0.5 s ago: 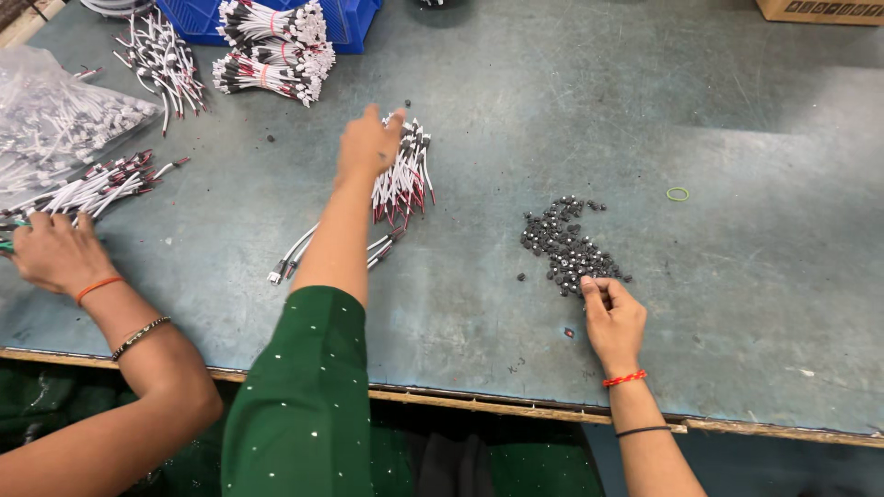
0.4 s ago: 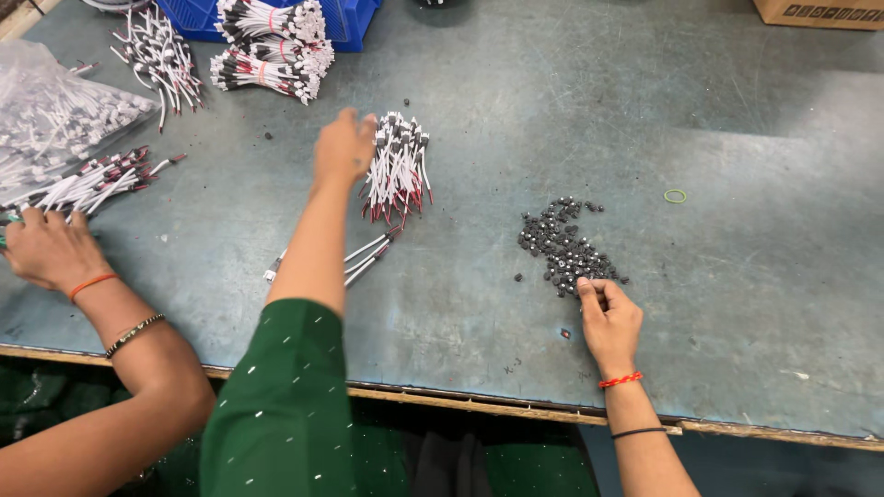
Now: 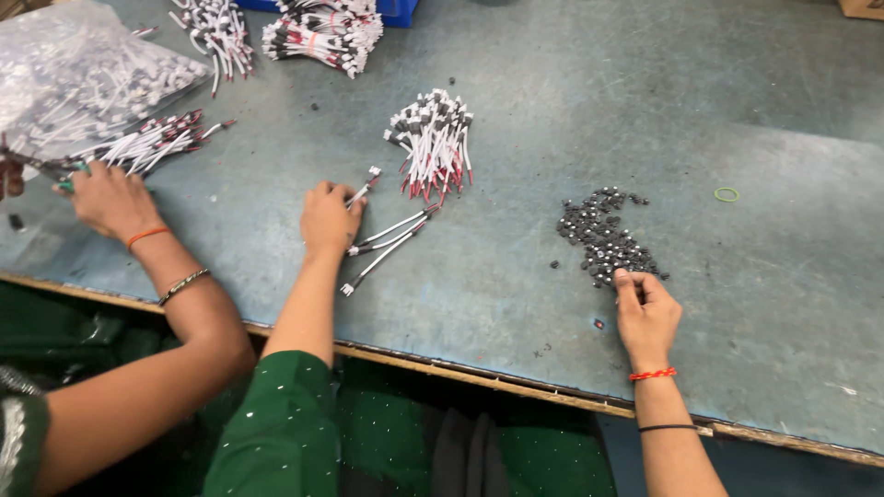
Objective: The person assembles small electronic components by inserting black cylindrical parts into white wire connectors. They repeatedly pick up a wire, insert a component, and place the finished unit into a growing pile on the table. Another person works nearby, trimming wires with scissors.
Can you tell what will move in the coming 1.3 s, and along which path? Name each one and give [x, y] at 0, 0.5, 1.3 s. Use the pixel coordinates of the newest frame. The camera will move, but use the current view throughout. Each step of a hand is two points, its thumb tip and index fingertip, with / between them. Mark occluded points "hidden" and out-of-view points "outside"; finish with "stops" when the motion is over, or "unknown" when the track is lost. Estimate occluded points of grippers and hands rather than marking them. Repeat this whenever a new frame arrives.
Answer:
white wire with connector and red tip: [360, 192] [378, 226] [366, 235]
left hand: [366, 196]/[354, 189] [375, 227]/[370, 228] [537, 267]/[529, 261]
right hand: [622, 273]/[623, 282] [633, 262]/[632, 274] [651, 262]/[646, 273]

